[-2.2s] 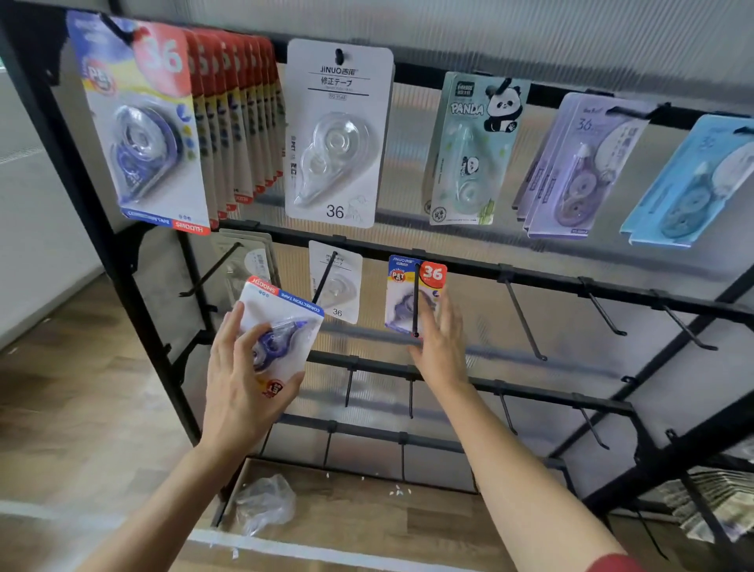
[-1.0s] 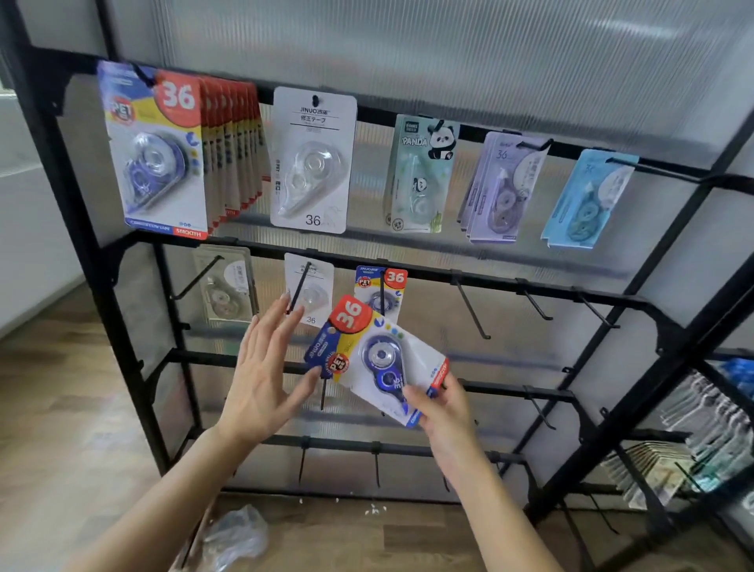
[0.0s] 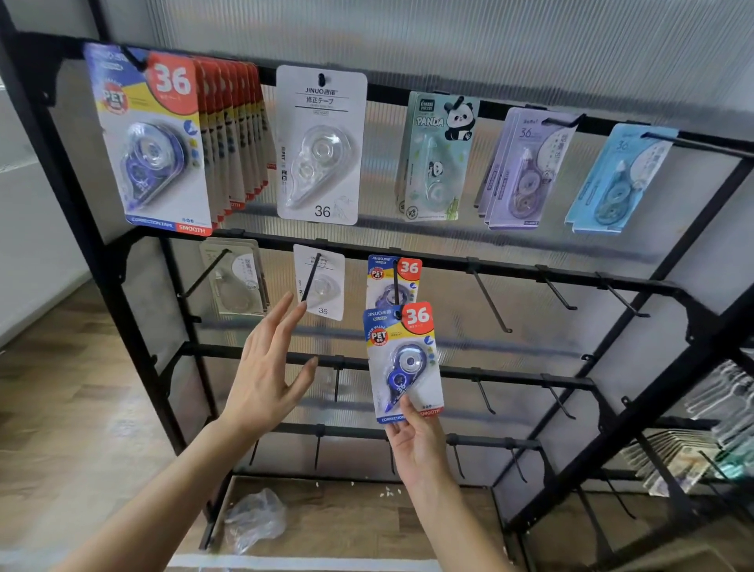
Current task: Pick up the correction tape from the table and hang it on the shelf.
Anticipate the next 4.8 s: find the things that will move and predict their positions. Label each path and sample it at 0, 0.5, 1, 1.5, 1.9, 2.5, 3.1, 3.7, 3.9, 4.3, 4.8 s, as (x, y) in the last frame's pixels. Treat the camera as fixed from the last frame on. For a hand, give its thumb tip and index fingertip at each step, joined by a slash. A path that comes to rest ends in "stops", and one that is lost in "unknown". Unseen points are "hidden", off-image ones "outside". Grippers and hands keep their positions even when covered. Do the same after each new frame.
blue and red correction tape pack: (403, 362) (397, 308) (394, 296) (392, 294) (392, 294) (392, 294) hidden hidden hidden hidden hidden
left hand: (317, 352)/(306, 300) (320, 338)/(306, 293) (310, 335)/(293, 293) (316, 390)/(292, 345) (270, 513)/(243, 449) outside unknown
right hand: (396, 397)/(405, 379) (389, 343)/(396, 338) (384, 325)/(388, 329) (376, 380)/(405, 349) (335, 502)/(353, 429) outside unknown

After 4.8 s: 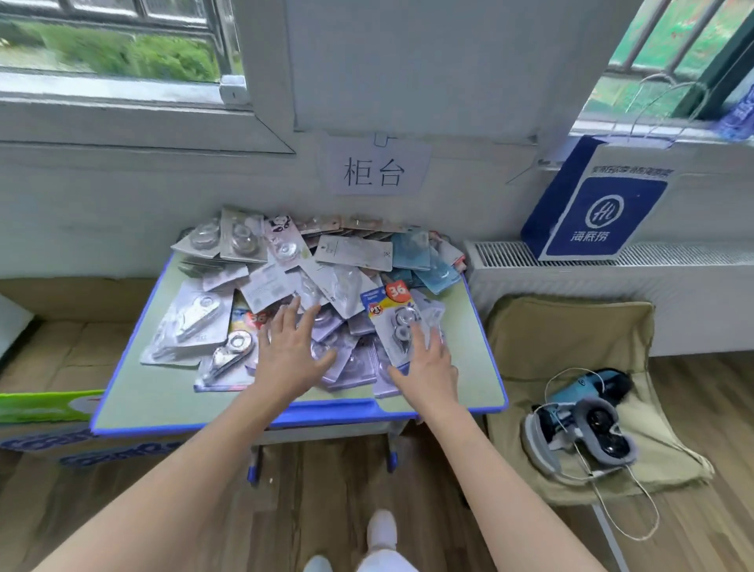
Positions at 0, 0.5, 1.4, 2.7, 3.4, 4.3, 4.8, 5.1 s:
blue and red correction tape pack: (397, 318) (399, 311) (432, 306) (431, 316) (451, 562) hidden hidden hidden
white correction tape pack: (353, 252) (353, 252) (352, 258) (340, 279) (297, 478) outside hidden hidden
left hand: (333, 343)/(315, 299) (348, 282)/(330, 250) (379, 279)/(373, 242) (375, 303)/(361, 256) (339, 531)/(334, 441) outside unknown
right hand: (389, 361)/(416, 317) (378, 333)/(397, 293) (404, 321)/(427, 295) (404, 331)/(432, 298) (404, 553)/(452, 506) unknown

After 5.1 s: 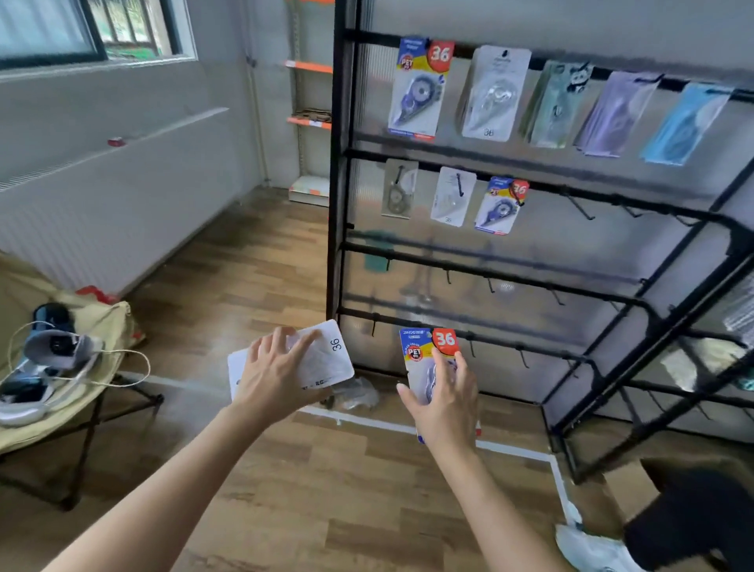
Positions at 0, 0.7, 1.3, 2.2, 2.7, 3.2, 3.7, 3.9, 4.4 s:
blue and red correction tape pack: (436, 382) (506, 245) (520, 220) (505, 191) stops
white correction tape pack: (291, 362) (406, 234) (429, 221) (430, 211) (436, 236) (457, 220) (450, 228) (453, 211) (462, 207)
left hand: (333, 386)/(316, 326) (429, 260)/(421, 221) (448, 248)/(440, 215) (445, 239)/(437, 206) (449, 270)/(453, 229) (453, 237)/(429, 202) (454, 240)/(437, 221) (454, 231)/(439, 213) (456, 227)/(451, 204)
right hand: (399, 386)/(435, 351) (474, 257)/(510, 240) (488, 244)/(520, 227) (480, 227)/(506, 197) (460, 241)/(460, 233) (469, 250)/(470, 245) (455, 266)/(457, 259) (465, 254)/(467, 250) (508, 197)/(516, 186)

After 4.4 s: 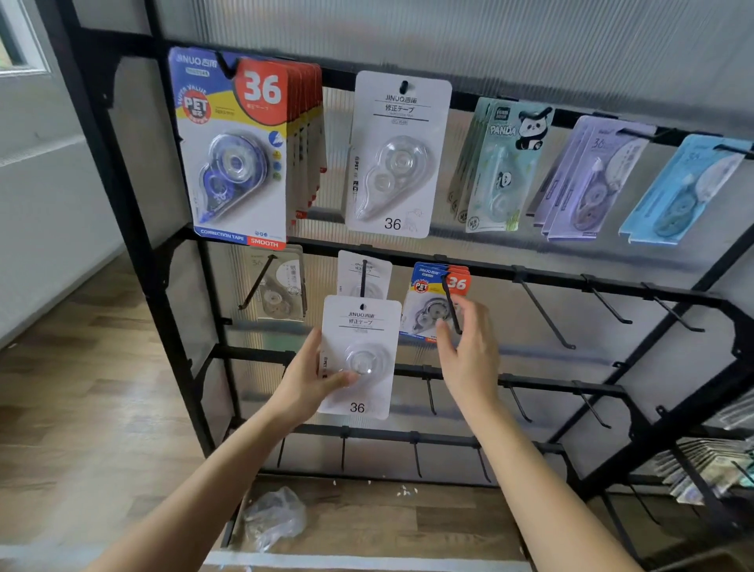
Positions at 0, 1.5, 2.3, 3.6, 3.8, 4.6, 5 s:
blue and red correction tape pack: (435, 303) (433, 301) (437, 296) (437, 322) (437, 322) hidden hidden
white correction tape pack: (358, 357) (357, 354) (361, 291) (361, 314) (361, 314) hidden hidden
left hand: (356, 376)/(347, 335) (358, 367)/(347, 334) (360, 302)/(339, 288) (263, 519)/(235, 449) outside unknown
right hand: (440, 319)/(452, 300) (431, 303)/(442, 287) (425, 316)/(435, 289) (352, 520)/(368, 457) outside/(321, 547) unknown

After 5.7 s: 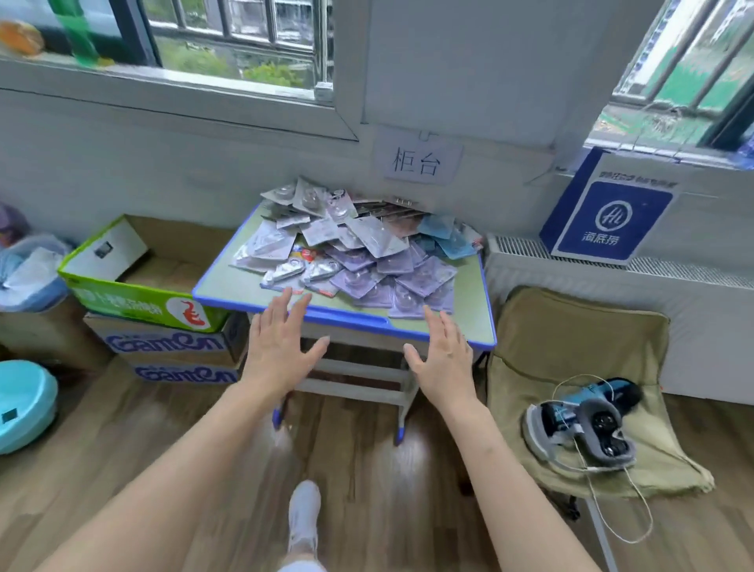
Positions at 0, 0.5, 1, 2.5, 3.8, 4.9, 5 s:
beige correction tape pack: (311, 197) (311, 197) (311, 192) (317, 183) outside hidden hidden
white correction tape pack: (377, 236) (377, 236) (373, 233) (375, 228) outside hidden hidden
left hand: (325, 332)/(306, 287) (316, 234)/(306, 209) (321, 204)/(307, 182) (330, 200)/(316, 169) outside unknown
right hand: (406, 342)/(427, 304) (375, 247)/(393, 228) (359, 238)/(372, 216) (360, 230)/(372, 227) outside unknown

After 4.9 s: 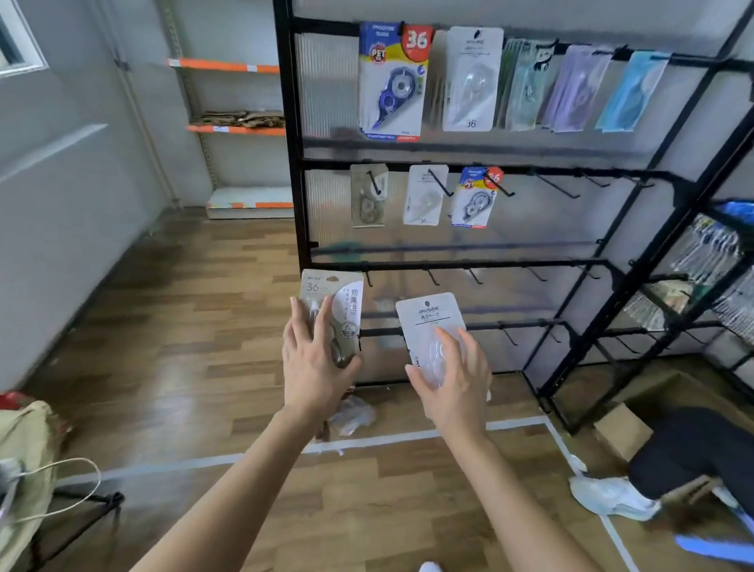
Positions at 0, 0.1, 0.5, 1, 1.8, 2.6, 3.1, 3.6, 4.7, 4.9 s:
beige correction tape pack: (331, 318) (350, 297) (384, 245) (382, 217) (371, 190) (377, 186) stops
white correction tape pack: (438, 344) (453, 313) (475, 253) (465, 199) (458, 181) (468, 202) (468, 201) (462, 203) (438, 178) (440, 181)
left hand: (356, 354)/(327, 294) (375, 330)/(346, 275) (406, 272)/(380, 228) (400, 245)/(382, 199) (388, 215)/(370, 179) (401, 213)/(381, 168) (407, 196)/(395, 159) (399, 188)/(389, 155) (396, 187)/(388, 157) (398, 207)/(391, 167)
right hand: (410, 370)/(437, 335) (423, 344)/(447, 311) (443, 288)/(460, 260) (438, 228)/(453, 213) (433, 222)/(446, 200) (440, 242)/(457, 217) (438, 244)/(455, 214) (431, 243)/(449, 215) (425, 226)/(433, 197) (429, 249)/(434, 220)

